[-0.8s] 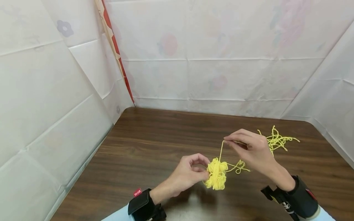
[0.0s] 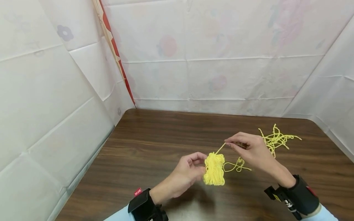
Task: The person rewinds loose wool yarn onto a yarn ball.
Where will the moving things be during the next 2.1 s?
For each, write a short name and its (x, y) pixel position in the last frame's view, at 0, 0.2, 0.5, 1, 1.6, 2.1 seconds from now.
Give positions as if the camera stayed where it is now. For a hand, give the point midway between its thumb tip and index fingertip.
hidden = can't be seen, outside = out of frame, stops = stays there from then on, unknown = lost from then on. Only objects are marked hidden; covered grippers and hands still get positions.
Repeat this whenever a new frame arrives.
yellow yarn ball: (214, 169) (209, 161) (202, 151) (203, 150) (206, 152) (212, 161)
left hand: (205, 168) (201, 161) (196, 152) (192, 153) (199, 150) (203, 156)
right hand: (223, 145) (224, 151) (224, 161) (209, 181) (210, 171) (210, 166)

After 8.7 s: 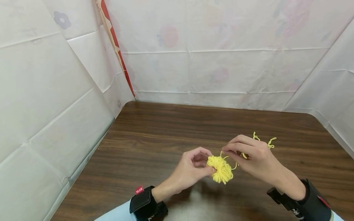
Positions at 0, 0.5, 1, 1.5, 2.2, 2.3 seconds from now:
yellow yarn ball: hidden (223, 175) (224, 177) (216, 161) (206, 144) (205, 145)
loose yellow yarn strand: hidden (250, 163) (248, 163) (247, 162) (259, 150) (257, 151)

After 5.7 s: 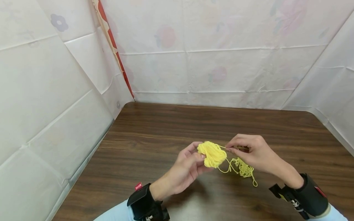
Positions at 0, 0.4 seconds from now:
yellow yarn ball: (212, 154) (206, 144)
left hand: (202, 153) (196, 146)
right hand: (224, 151) (219, 164)

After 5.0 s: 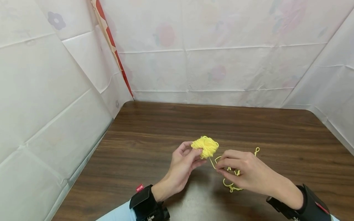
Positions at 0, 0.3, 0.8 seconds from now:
yellow yarn ball: (205, 147) (210, 153) (208, 149)

